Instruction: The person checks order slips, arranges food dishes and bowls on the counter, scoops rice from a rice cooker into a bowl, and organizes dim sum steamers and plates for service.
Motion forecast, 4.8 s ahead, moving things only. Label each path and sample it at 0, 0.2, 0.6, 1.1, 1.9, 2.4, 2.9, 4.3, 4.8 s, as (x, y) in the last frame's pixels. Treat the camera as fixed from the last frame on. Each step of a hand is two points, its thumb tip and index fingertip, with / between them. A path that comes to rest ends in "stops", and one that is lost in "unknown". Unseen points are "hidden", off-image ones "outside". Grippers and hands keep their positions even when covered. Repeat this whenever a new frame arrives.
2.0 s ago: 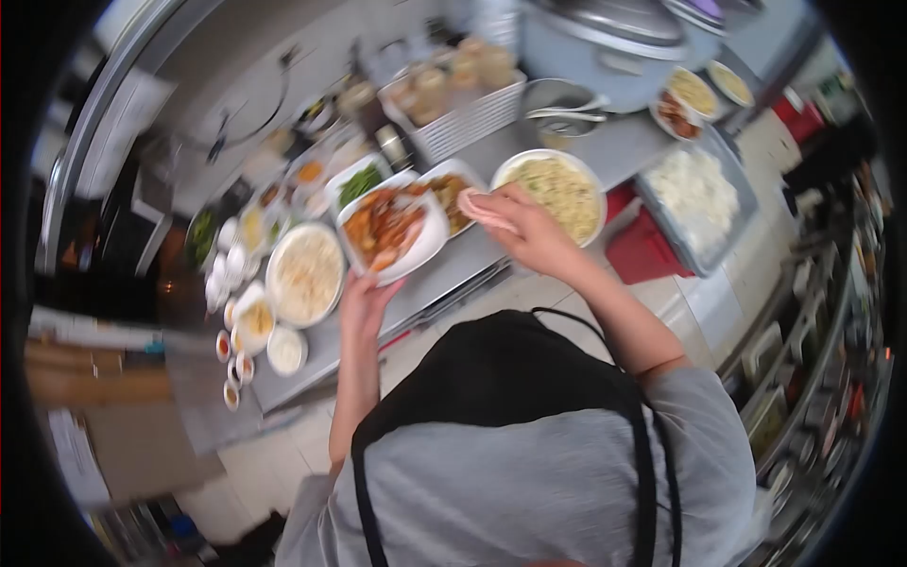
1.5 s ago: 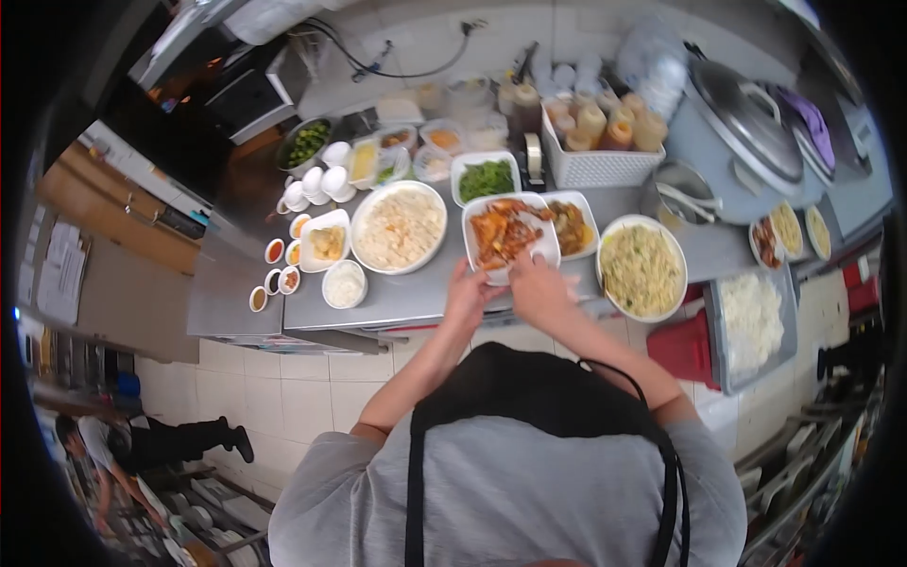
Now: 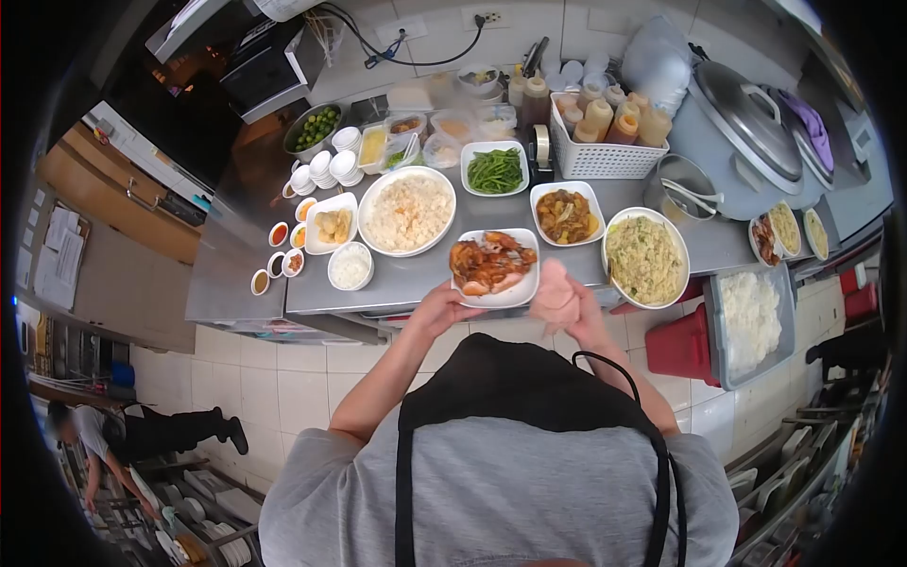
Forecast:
white square plate of roast chicken: (495, 268) (479, 262) (489, 235) stops
pink wiping cloth: (554, 293) (578, 264) (544, 261) stops
small brown marker clip: hidden hidden hidden hidden hidden hidden (497, 352) (403, 253) (391, 253)
left hand: (464, 294)/(475, 273) (453, 284)/(462, 267) (460, 264)/(460, 249) (425, 390)/(419, 386) (422, 412)/(418, 401) (400, 415)/(396, 405) (383, 439)/(378, 432) (309, 249)/(319, 245) (292, 258)/(290, 249)
right hand: (567, 272)/(548, 269) (589, 250)/(580, 238) (537, 282)/(528, 261) (554, 346)/(551, 335) (643, 279)/(634, 273) (640, 277)/(637, 271) (500, 345)/(505, 341) (417, 243)/(431, 234) (414, 253)/(421, 248)

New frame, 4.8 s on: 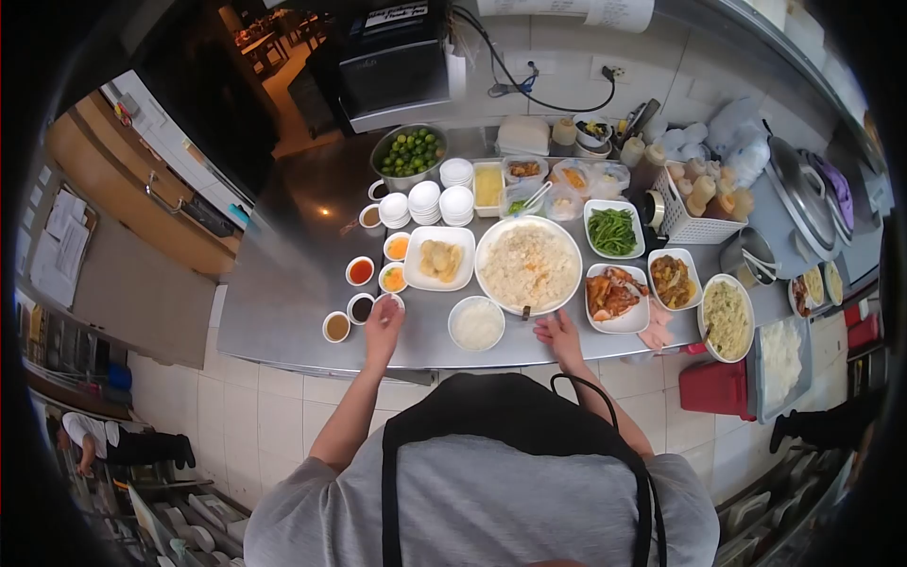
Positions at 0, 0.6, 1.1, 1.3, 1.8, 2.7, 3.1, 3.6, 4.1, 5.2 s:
large round bowl of fried rice: (726, 318) (726, 318) (726, 318) (726, 318) (726, 318) (727, 318) (723, 325) (473, 276) (286, 258) (300, 235)
white square dish of yellow-brown curry: (673, 279) (673, 279) (673, 279) (673, 279) (673, 279) (673, 279) (673, 279) (673, 279) (673, 279) (647, 272)
left hand: (400, 308)/(392, 296) (372, 286)/(373, 282) (497, 358)/(506, 353) (513, 355)/(515, 355) (475, 331)/(474, 329) (666, 352)/(665, 347) (684, 335)/(682, 325) (426, 316)/(432, 294) (277, 283)/(278, 276) (632, 257)/(631, 252)
right hand: (549, 314)/(550, 307) (570, 356)/(567, 360) (599, 389)/(593, 400) (589, 366)/(584, 358) (548, 299)/(545, 292) (726, 349)/(727, 337) (741, 370)/(742, 345) (526, 301)/(521, 275) (618, 288)/(620, 275) (687, 284)/(683, 277)

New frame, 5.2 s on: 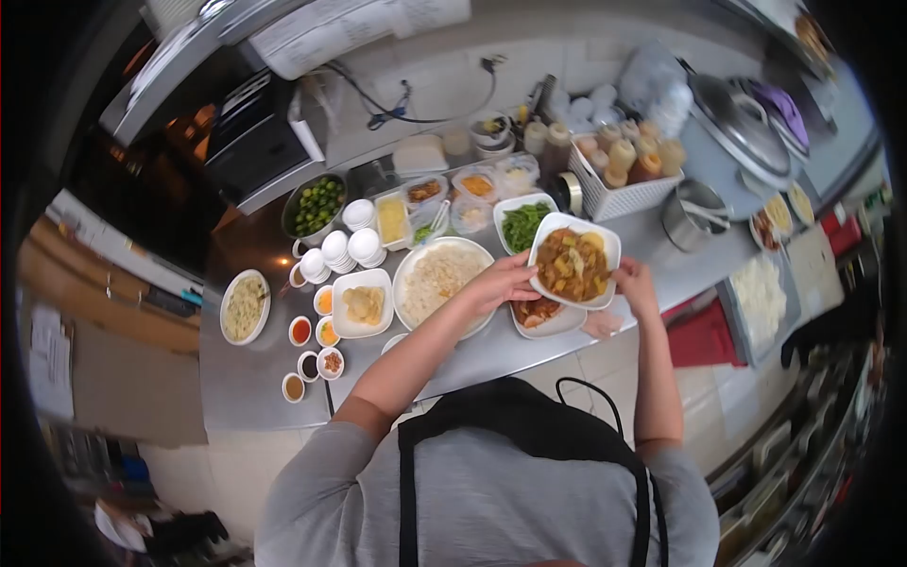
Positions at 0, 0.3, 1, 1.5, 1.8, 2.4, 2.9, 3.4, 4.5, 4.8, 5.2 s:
white square dish of yellow-brown curry: (574, 262) (491, 259) (250, 386) (195, 346) (198, 319) (218, 279) stops
white square dish of green vegetables: (523, 223) (523, 223) (533, 217) (298, 274) (251, 260) (252, 251) stops
left hand: (532, 265)/(536, 254) (451, 279)/(460, 261) (253, 411)/(255, 402) (198, 364)/(200, 359) (200, 335)/(202, 332) (215, 294)/(218, 290) (194, 326)/(197, 324) (236, 348)/(237, 342) (323, 52)/(322, 43) (337, 63)/(339, 58) (334, 47)/(337, 39)
right hand: (615, 269)/(609, 262) (566, 239)/(566, 239) (575, 222)/(577, 210) (324, 257)/(320, 237) (267, 252)/(269, 243) (264, 260)/(266, 257) (280, 285)/(281, 281) (378, 257)/(375, 253) outside outside outside

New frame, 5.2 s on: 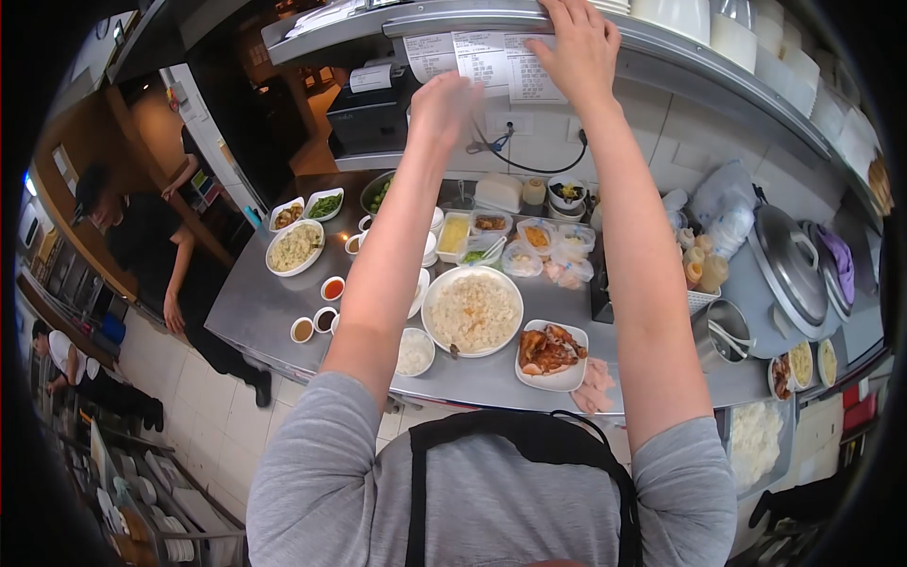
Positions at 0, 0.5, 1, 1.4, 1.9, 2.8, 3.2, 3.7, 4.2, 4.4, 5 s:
left hand: (461, 73)/(466, 68) (462, 80)/(467, 76) (465, 81)/(470, 78) (463, 80)/(469, 77) (458, 71)/(468, 70) (429, 168)/(432, 159) (478, 241)/(482, 232) (509, 298)/(506, 298) (567, 316)/(566, 318) (585, 332)/(585, 333) (655, 412)/(651, 412)

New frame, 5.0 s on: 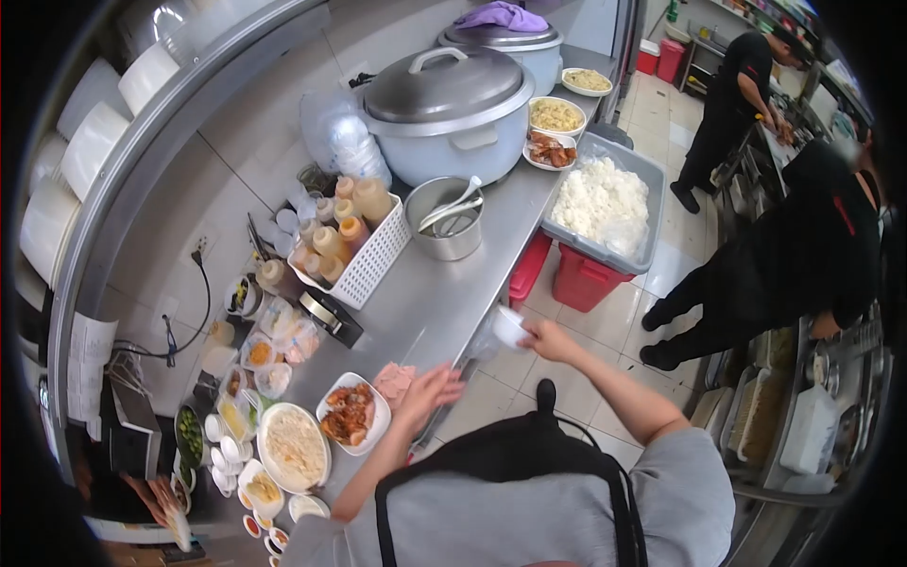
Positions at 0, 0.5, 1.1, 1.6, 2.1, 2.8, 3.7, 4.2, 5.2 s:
small white rice bowl: (509, 327) (488, 257) (374, 243) (397, 226) (394, 224) (371, 232) (367, 208) (362, 169) (373, 106)
domed metal rice cooker lid: (444, 84) (444, 84) (439, 86) (480, 26) (492, 32) stops
white plastic rice paddle: (452, 204) (452, 204) (452, 204) (452, 204) (452, 204) (430, 211) (401, 85) (425, 105) (430, 113)
left hand: (443, 366)/(451, 360) (485, 274)/(483, 253) (366, 263)/(346, 233) (394, 243)/(365, 219) (392, 238)/(363, 219) (376, 243)/(346, 243) (378, 208)/(355, 214) (375, 167)/(357, 174) (353, 103)/(354, 105)
right hand: (519, 341)/(522, 336) (526, 221)/(514, 210) (451, 51)/(445, 43) outside (483, 2)/outside (453, 203)/(452, 204) (413, 79)/(403, 80) (425, 106)/(424, 108) (445, 98)/(443, 103)

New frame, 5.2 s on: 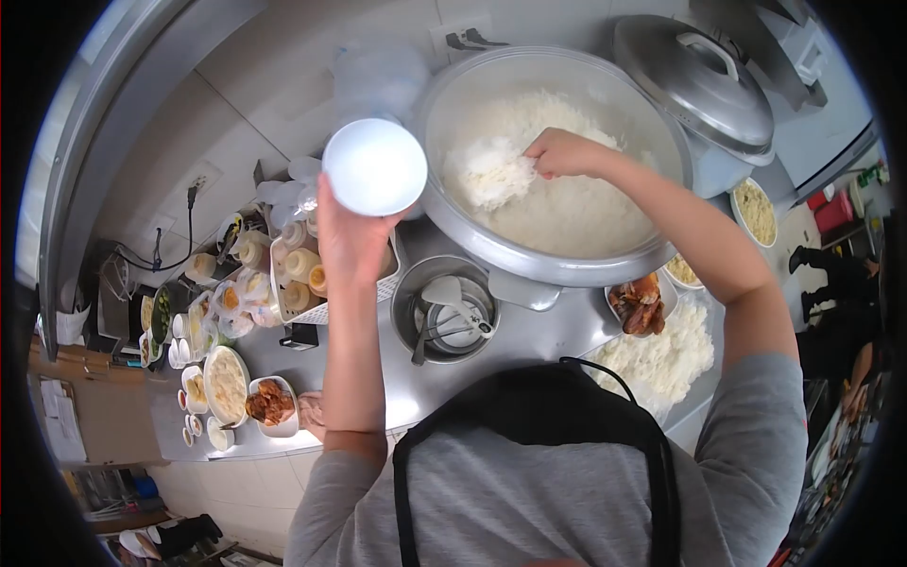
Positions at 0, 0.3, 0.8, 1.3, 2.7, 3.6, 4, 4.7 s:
small white rice bowl: (374, 167) (489, 123) (463, 118) (441, 118) (515, 134) (502, 119) (516, 136) (485, 136)
white plastic rice paddle: (513, 167) (524, 92) (547, 75) (525, 182) (563, 74) (548, 113) (591, 116) (549, 126)
left hand: (319, 173)/(352, 145) (449, 106)/(456, 100) (420, 104)/(461, 91) (394, 108)/(433, 95) (468, 106)/(500, 102) (451, 114)/(494, 91) (461, 117)/(509, 107) (426, 126)/(483, 105)
right hand: (546, 165)/(540, 167) (551, 94)/(540, 91) (571, 89)/(559, 83) (533, 192)/(525, 191) (585, 78)/(586, 75) (618, 147)/(582, 116) (631, 119)/(592, 86) (590, 147)/(572, 107)

